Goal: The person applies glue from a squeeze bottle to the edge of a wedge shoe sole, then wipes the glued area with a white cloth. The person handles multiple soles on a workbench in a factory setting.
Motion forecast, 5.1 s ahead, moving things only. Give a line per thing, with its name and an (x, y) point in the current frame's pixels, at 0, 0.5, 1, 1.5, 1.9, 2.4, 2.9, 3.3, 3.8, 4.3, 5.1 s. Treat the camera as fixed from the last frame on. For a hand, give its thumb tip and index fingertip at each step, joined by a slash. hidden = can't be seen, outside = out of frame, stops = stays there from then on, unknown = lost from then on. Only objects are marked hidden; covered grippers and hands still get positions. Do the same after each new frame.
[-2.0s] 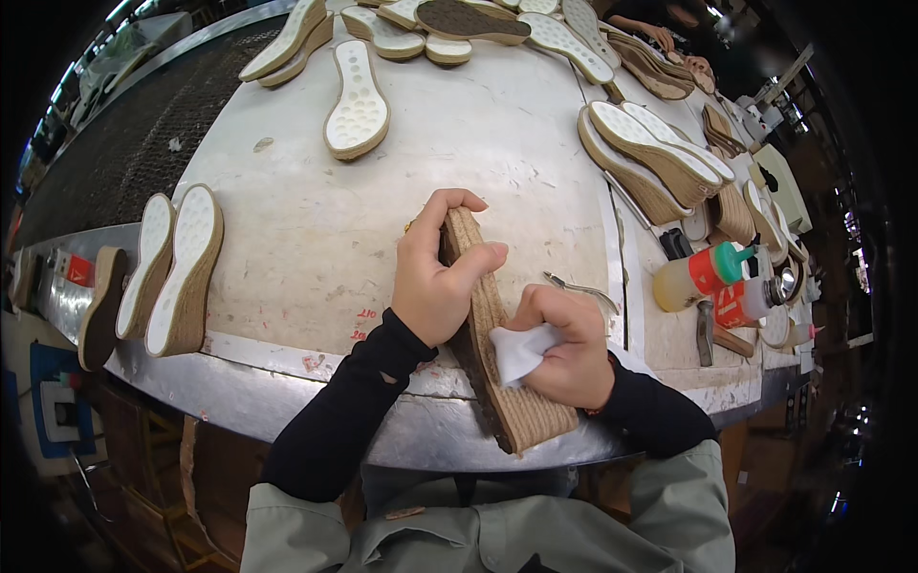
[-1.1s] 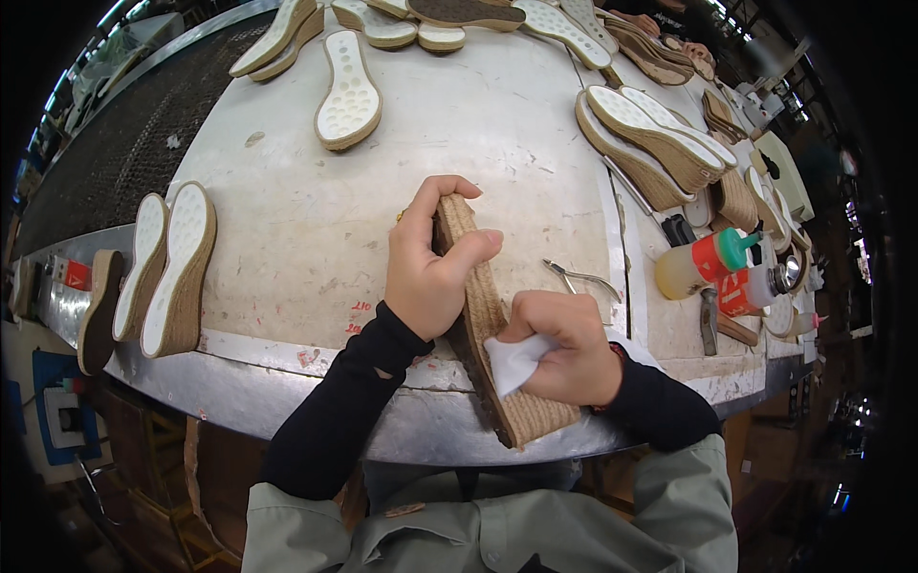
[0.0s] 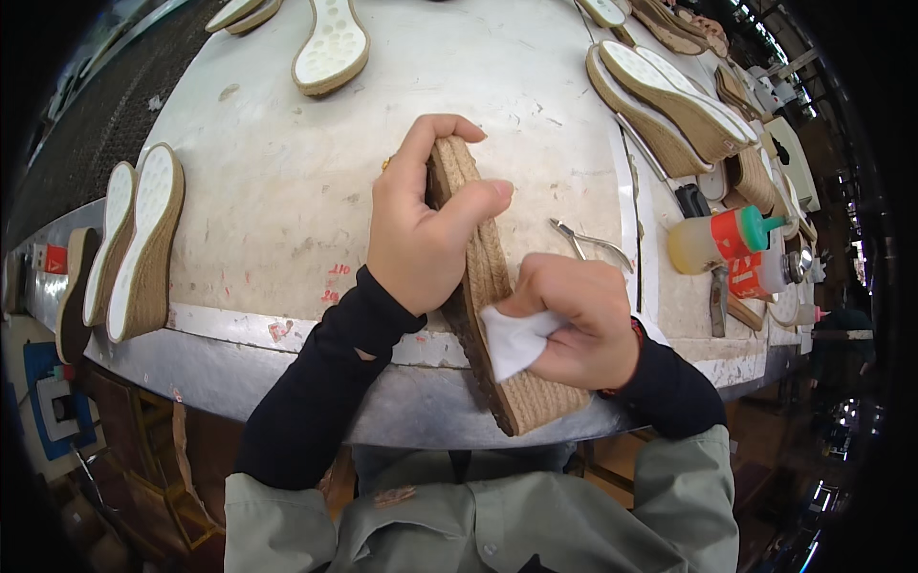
long white cloth: (515, 340) (521, 339) (517, 348) (510, 342) (504, 336) (514, 340) (518, 352) (546, 327) (510, 329) stops
right hand: (490, 328)/(518, 313) (494, 326)/(523, 311) (497, 336)/(523, 319) (490, 331)/(520, 316) (492, 330)/(518, 314) (496, 331)/(519, 315) (498, 341)/(524, 324) (514, 327)/(547, 312) (496, 318)/(532, 313) (497, 320)/(532, 316) (494, 317)/(535, 320)

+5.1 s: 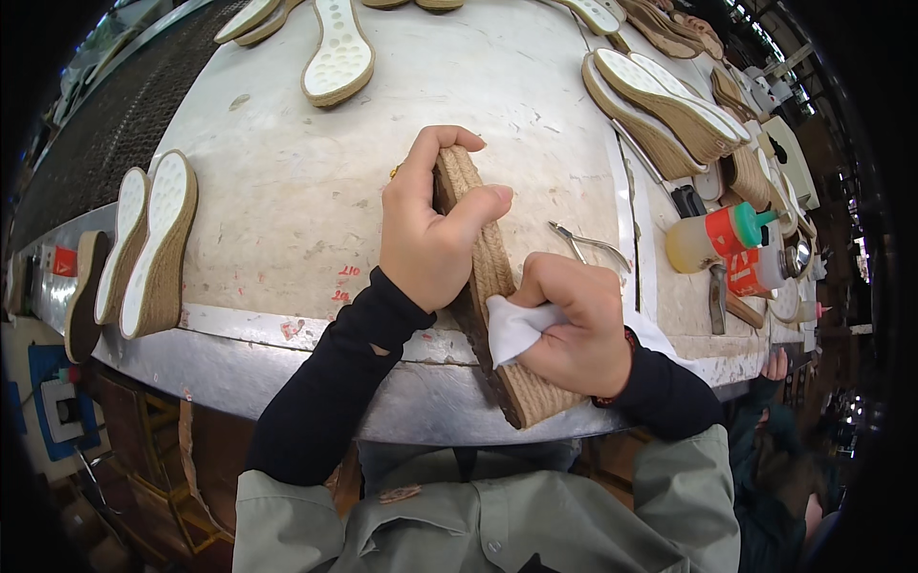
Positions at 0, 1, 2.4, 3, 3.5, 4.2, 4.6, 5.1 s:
tan jute-wrapped wedge sole: (491, 284) (493, 282) (494, 288) (494, 287) (493, 288) (493, 280) (486, 287) (445, 278)
long white cloth: (518, 327) (517, 326) (525, 340) (520, 341) (516, 339) (518, 326) (510, 336) (476, 312)
left hand: (499, 189)/(476, 154) (503, 194)/(477, 154) (501, 194)/(477, 154) (501, 194)/(478, 155) (500, 197)/(478, 157) (502, 194)/(477, 154) (492, 204)/(476, 154) (454, 191)/(448, 144)
right hand: (500, 313)/(538, 316) (498, 310)/(538, 317) (504, 328)/(536, 315) (501, 328)/(528, 314) (506, 329)/(529, 314) (505, 325)/(529, 306) (500, 338)/(512, 315) (472, 313)/(495, 292)

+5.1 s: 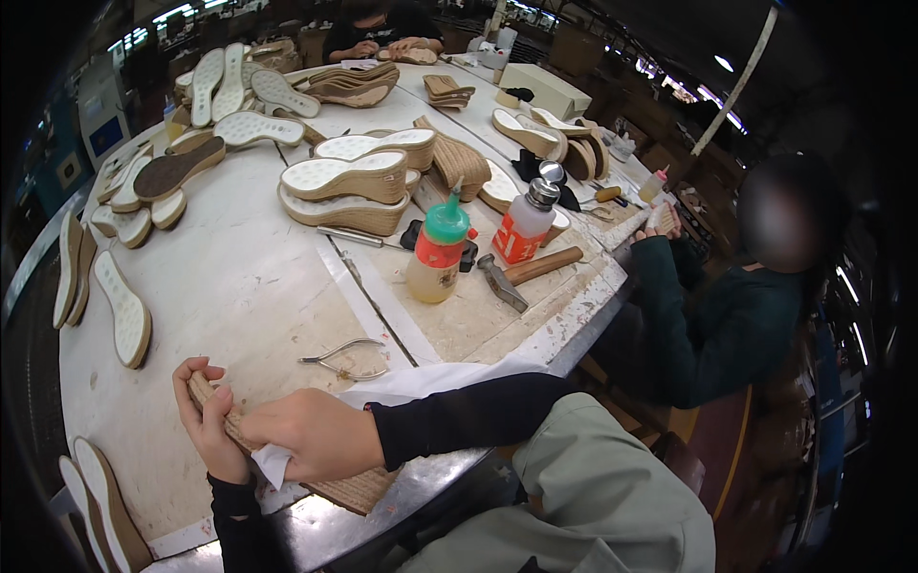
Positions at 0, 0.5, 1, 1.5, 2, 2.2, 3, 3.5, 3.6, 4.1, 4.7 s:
tan jute-wrapped wedge sole: (258, 447) (254, 443) (284, 446) (278, 434) (274, 431) (276, 433) (269, 431) (272, 437) (268, 431) stops
long white cloth: (273, 463) (281, 459) (293, 405) (308, 452) (305, 441) (310, 445) (293, 441) (301, 445) (293, 444) (293, 442) (287, 448)
left hand: (221, 390)/(203, 358) (221, 392)/(203, 359) (234, 382)/(211, 357) stops
right hand: (274, 464)/(272, 444) (273, 466)/(275, 444) (275, 419)/(282, 401) (294, 458)/(272, 404) (290, 449)/(281, 418) (292, 451)/(292, 422) (281, 447)/(285, 424) (283, 450)/(288, 425) (284, 450)/(287, 425) (285, 451)/(284, 421) (276, 453)/(285, 430)

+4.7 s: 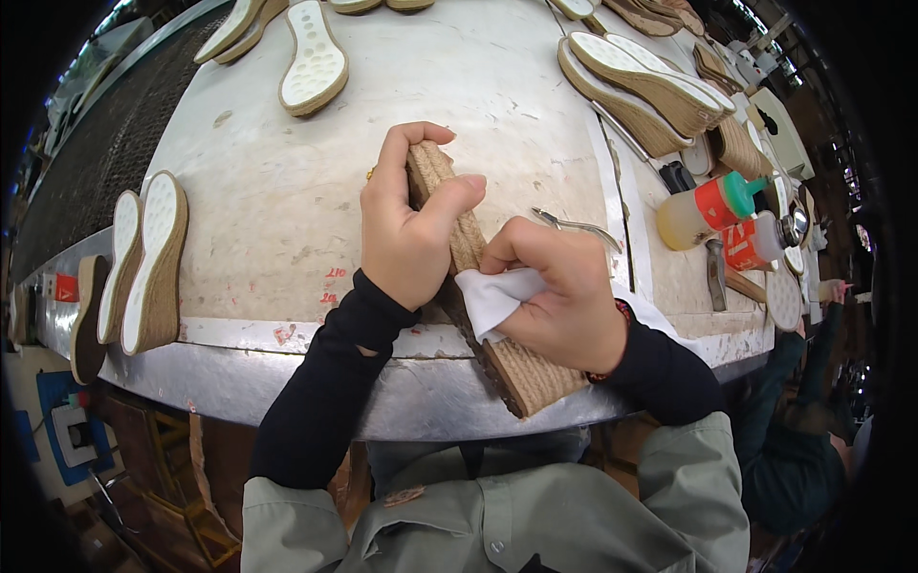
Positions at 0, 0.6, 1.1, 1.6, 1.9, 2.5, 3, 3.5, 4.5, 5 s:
tan jute-wrapped wedge sole: (468, 261) (462, 260) (453, 284) (450, 278) (451, 257) (459, 265) (463, 265) (464, 272) (439, 288) (434, 283)
long white cloth: (493, 298) (484, 296) (634, 249) (508, 297) (490, 284) (489, 300) (488, 298) (503, 308) (808, 397) (736, 323)
left hand: (473, 178)/(448, 144) (467, 177)/(443, 143) (448, 167)/(433, 126) (447, 161)/(429, 125) (453, 166)/(432, 131) (457, 171)/(435, 136) (462, 173)/(439, 137) (462, 173)/(439, 137) (418, 173)/(415, 131) (416, 163)/(411, 130)
right hand: (471, 295)/(508, 277) (466, 286)/(492, 270) (620, 195)/(579, 200) (480, 302)/(504, 275) (460, 284)/(504, 264) (467, 294)/(508, 283) (463, 288)/(508, 281) (479, 309)/(515, 283) (859, 384)/(839, 339) (800, 246)/(801, 242)

